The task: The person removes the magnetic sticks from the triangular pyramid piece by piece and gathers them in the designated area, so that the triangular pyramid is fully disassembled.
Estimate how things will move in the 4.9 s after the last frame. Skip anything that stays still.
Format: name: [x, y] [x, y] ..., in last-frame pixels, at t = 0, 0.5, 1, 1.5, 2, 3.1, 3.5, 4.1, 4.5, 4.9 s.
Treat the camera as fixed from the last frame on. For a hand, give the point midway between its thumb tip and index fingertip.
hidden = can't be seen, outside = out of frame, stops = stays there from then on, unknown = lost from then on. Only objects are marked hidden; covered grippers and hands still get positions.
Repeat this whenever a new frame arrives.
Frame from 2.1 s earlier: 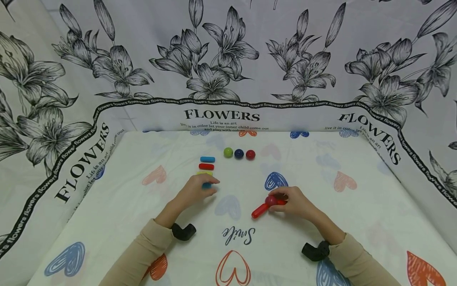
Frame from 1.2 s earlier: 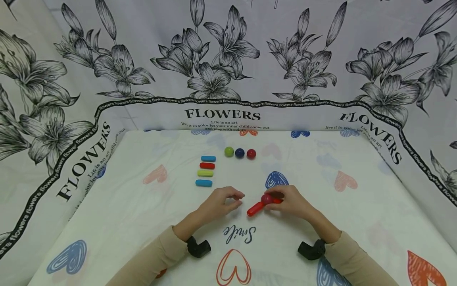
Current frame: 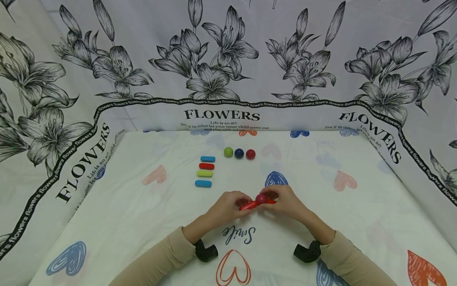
red magnetic stick: [248, 206] [247, 207] [245, 207] [243, 207] [230, 202] [210, 195] [205, 194] [201, 193] stops
red magnetic ball: [261, 199] [260, 202] [259, 204] [258, 205] [266, 204] [262, 208] stops
left hand: [248, 209] [246, 210] [244, 211] [241, 211] [227, 206] [208, 199] [203, 196] [197, 196] stops
right hand: [255, 203] [254, 205] [254, 208] [252, 210] [260, 208] [257, 211] stops

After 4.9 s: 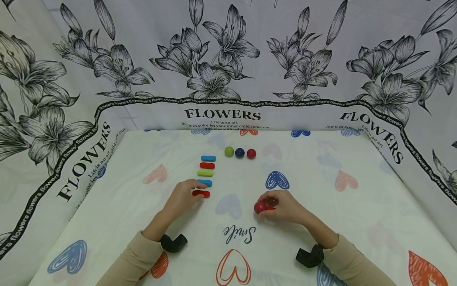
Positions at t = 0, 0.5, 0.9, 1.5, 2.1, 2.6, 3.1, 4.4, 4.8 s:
red magnetic ball: [259, 207] [258, 205] [256, 204] [253, 203] [250, 204] [247, 198] [245, 196] [255, 171] [260, 165]
red magnetic stick: [270, 207] [268, 206] [266, 205] [269, 213] [267, 215] [260, 200] [261, 197] [277, 196] [279, 195]
left hand: [200, 193] [215, 198] [232, 204] [247, 207] [249, 206] [245, 201] [244, 199] [252, 171] [257, 165]
right hand: [254, 210] [252, 208] [250, 206] [247, 205] [245, 205] [248, 204] [251, 203] [266, 198] [268, 197]

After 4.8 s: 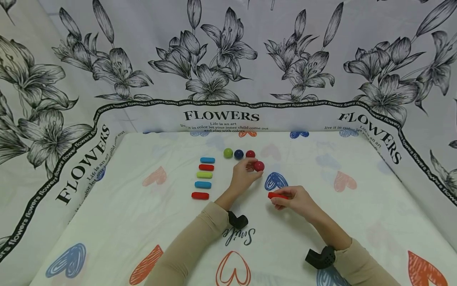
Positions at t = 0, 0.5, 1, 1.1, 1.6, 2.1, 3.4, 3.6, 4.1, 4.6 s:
red magnetic ball: [259, 166] [264, 161] [268, 155] stops
red magnetic stick: [278, 195] [282, 193] [284, 193] [284, 193] [282, 194] [280, 192] [241, 205] [234, 203] [219, 202] hidden
left hand: [256, 166] [261, 159] [265, 154] [264, 154] [261, 154] [259, 152] [222, 176] [210, 172] [191, 166] unknown
right hand: [267, 198] [272, 197] [274, 196] [274, 197] [272, 197] [270, 196] [234, 206] [228, 207] [212, 205] unknown

